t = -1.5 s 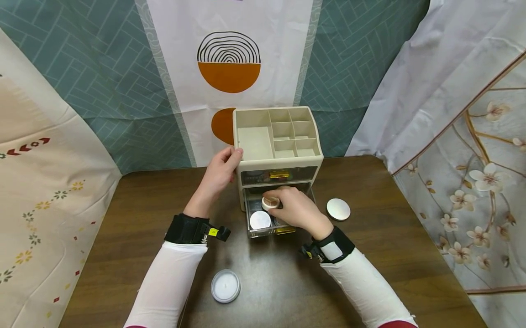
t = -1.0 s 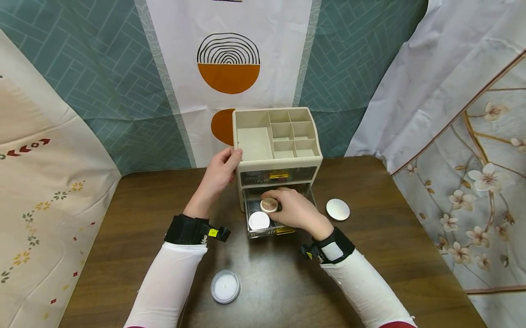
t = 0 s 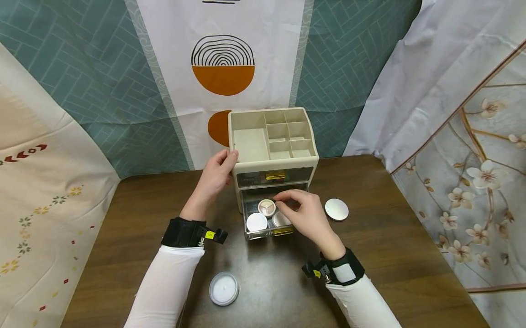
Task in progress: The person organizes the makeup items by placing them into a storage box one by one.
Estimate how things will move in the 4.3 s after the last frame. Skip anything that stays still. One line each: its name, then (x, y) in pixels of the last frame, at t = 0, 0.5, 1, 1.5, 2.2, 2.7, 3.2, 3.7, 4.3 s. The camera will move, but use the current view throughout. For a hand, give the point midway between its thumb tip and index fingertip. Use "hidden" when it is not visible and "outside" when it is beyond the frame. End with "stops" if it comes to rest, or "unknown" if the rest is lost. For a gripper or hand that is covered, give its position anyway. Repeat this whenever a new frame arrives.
clear middle drawer with gold handle: (277, 216) (277, 216) (277, 216) (277, 216) (277, 216) (278, 215) (277, 207) (274, 198) (272, 192)
right hand: (274, 201) (302, 206) (318, 225) (297, 245) (279, 240) (280, 238) (277, 224) (272, 206) (271, 197)

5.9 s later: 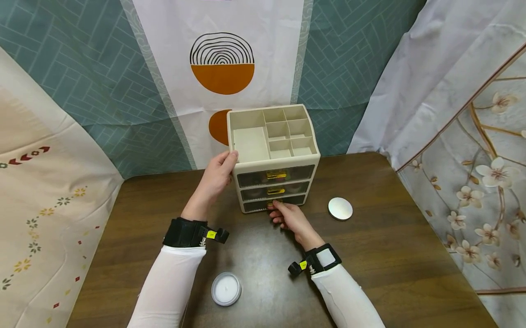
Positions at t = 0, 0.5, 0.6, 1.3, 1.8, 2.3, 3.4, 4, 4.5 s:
clear bottom drawer with gold handle: (274, 203) (274, 203) (274, 203) (274, 208) (276, 216) (278, 224) stops
right hand: (269, 206) (269, 206) (269, 206) (270, 212) (272, 224) (273, 240) (275, 246) (285, 246) (300, 244)

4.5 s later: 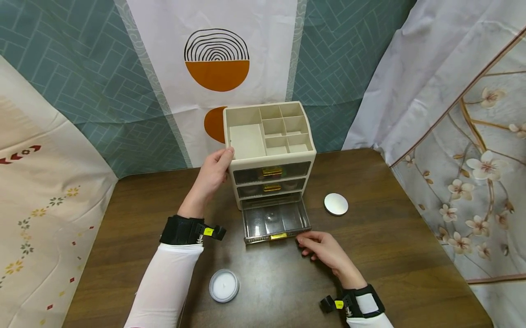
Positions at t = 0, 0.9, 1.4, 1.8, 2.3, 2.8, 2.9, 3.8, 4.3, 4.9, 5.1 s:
round mirrored silver compact: (336, 204) (336, 204) (334, 203) (334, 203) (332, 204) (328, 208) (327, 207) (299, 213) (291, 212) (286, 215) (284, 215)
right hand: (297, 240) (340, 200) (330, 200) (330, 200) (329, 201) (324, 206) (322, 205) (291, 214) (283, 211) (279, 215) (277, 214)

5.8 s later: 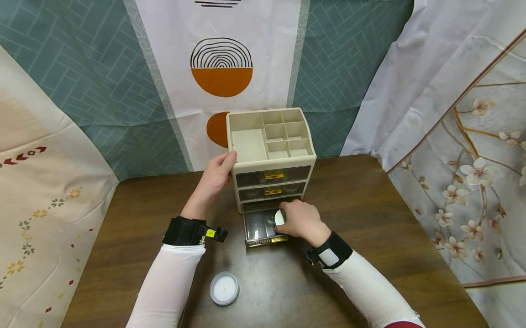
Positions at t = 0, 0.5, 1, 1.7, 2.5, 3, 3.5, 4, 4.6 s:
right hand: (275, 220) (276, 223) (279, 226) (280, 225) (277, 221) (275, 217) (273, 215) (275, 212) (305, 187)

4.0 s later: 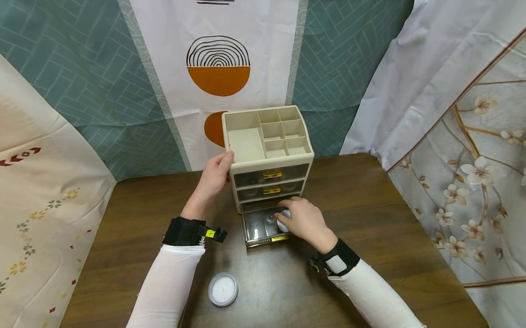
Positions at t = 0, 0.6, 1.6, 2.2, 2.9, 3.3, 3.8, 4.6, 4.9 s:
clear round jar of white powder: (223, 290) (223, 290) (223, 290) (223, 290) (227, 290) (247, 247) (264, 221) (262, 227) (258, 219)
left hand: (233, 157) (233, 157) (228, 161) (231, 283) (231, 294) (250, 249) (266, 224) (266, 225) (288, 245)
right hand: (274, 212) (304, 187) (306, 150) stops

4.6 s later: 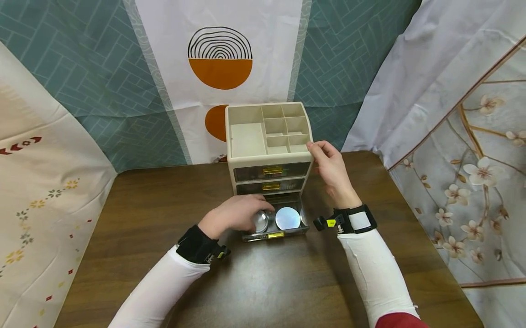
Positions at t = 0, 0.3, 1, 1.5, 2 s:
clear bottom drawer with gold handle: (274, 221) (274, 221) (273, 222) (271, 215) (269, 203)
left hand: (265, 220) (286, 240) (283, 240) (279, 228) (277, 208)

